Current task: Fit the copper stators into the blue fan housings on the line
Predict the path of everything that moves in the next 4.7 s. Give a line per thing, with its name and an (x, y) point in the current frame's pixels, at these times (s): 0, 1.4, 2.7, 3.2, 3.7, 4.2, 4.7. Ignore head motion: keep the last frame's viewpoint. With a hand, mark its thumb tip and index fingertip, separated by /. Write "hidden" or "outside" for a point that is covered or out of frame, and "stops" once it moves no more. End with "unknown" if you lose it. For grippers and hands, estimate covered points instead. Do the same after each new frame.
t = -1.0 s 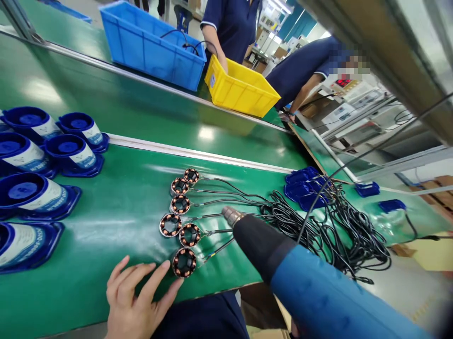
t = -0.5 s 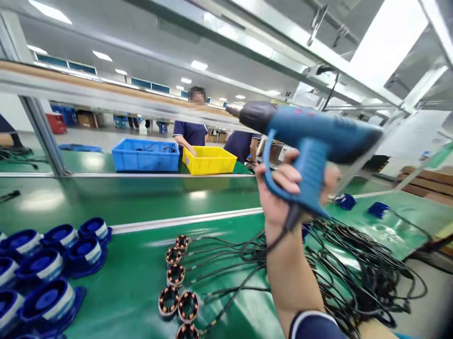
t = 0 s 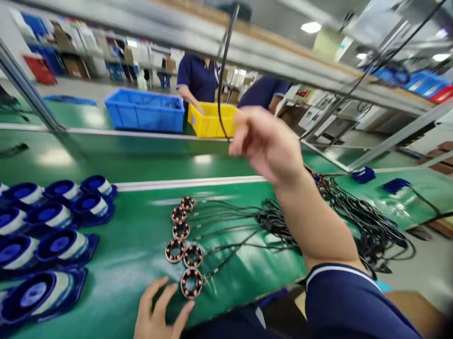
right hand: (254, 116)/(240, 121) (210, 257)/(209, 265) (202, 230)/(199, 235) (196, 223)/(198, 230) (203, 208)/(201, 213) (195, 210)/(195, 216) (196, 207)/(194, 212)

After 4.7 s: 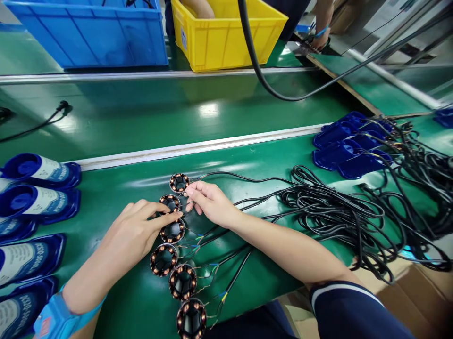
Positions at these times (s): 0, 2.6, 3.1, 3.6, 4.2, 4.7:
copper stator with cord: (179, 184) (179, 184) (187, 183) (197, 173) (204, 175) (226, 158)
blue fan housing: (42, 172) hidden (141, 175) (193, 184) (201, 182) (223, 164)
blue fan housing: (39, 204) (39, 204) (39, 204) (39, 204) (39, 204) (49, 211)
right hand: (186, 190)/(185, 196) (206, 194)/(196, 169) (182, 196)/(182, 173) (198, 190)/(195, 160) (194, 186)/(202, 158) (220, 169)/(230, 146)

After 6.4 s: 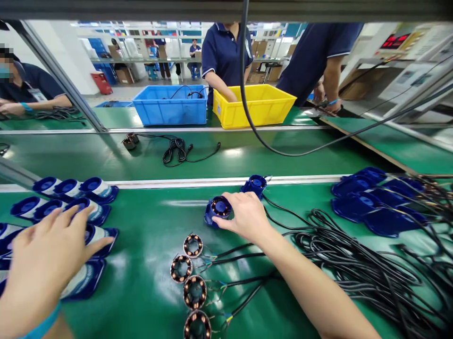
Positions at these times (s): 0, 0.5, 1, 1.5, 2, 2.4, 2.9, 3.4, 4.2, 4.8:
copper stator with cord: (220, 206) (233, 194) stops
copper stator with cord: (193, 246) (193, 246) (201, 229) (205, 220) (205, 221) (205, 226) (201, 224) (210, 206) stops
copper stator with cord: (181, 268) (181, 268) (181, 268) (181, 268) (181, 268) (181, 268) (181, 268) (182, 267) (206, 237) (226, 243)
blue fan housing: (217, 213) (230, 200) stops
blue fan housing: (96, 239) (134, 235) (172, 230) (200, 229) (200, 232) (202, 232) (199, 230) (209, 213) stops
blue fan housing: (79, 280) (79, 280) (79, 280) (79, 280) (79, 280) (79, 280) (79, 280) (117, 265) (194, 247) (218, 247)
right hand: (215, 217)/(223, 198) (211, 264)/(196, 233) (202, 240)/(202, 222) (210, 232)/(211, 210) (219, 232)/(216, 211) (200, 245)/(201, 217) (199, 237)/(205, 212) (180, 277)/(181, 247) (202, 259)/(206, 226) (211, 259)/(217, 226)

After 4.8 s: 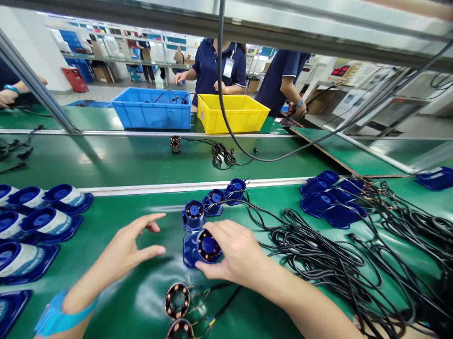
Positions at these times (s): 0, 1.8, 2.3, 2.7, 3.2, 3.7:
copper stator with cord: (209, 245) (222, 227) stops
copper stator with cord: (178, 300) (178, 300) (178, 300) (178, 300) (176, 279) (187, 242)
blue fan housing: (200, 249) (220, 233) stops
blue fan housing: (10, 311) (10, 311) (10, 311) (68, 293) (137, 271) (173, 245)
left hand: (166, 243)/(164, 213) (121, 238)/(102, 209) unknown
right hand: (194, 262)/(201, 228) (214, 182)/(205, 173) (201, 187)/(197, 181) (190, 214)/(186, 206) outside/(175, 307) (186, 266)/(180, 253)

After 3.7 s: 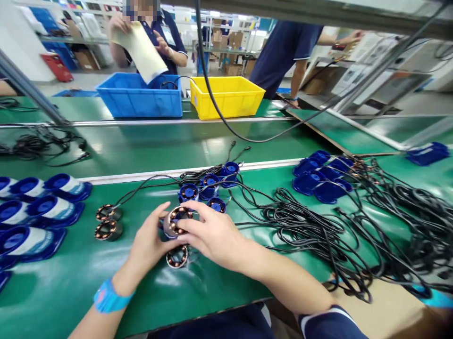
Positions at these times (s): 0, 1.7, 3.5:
copper stator with cord: (177, 254) (178, 275) (206, 256)
blue fan housing: (170, 226) (179, 224) (179, 224)
blue fan housing: hidden (110, 297) (210, 259)
left hand: (180, 234)/(167, 204) (120, 305)/(102, 279) (211, 254)/(208, 215)
right hand: (179, 239)/(174, 229) (176, 308)/(174, 266) (249, 262)/(250, 208)

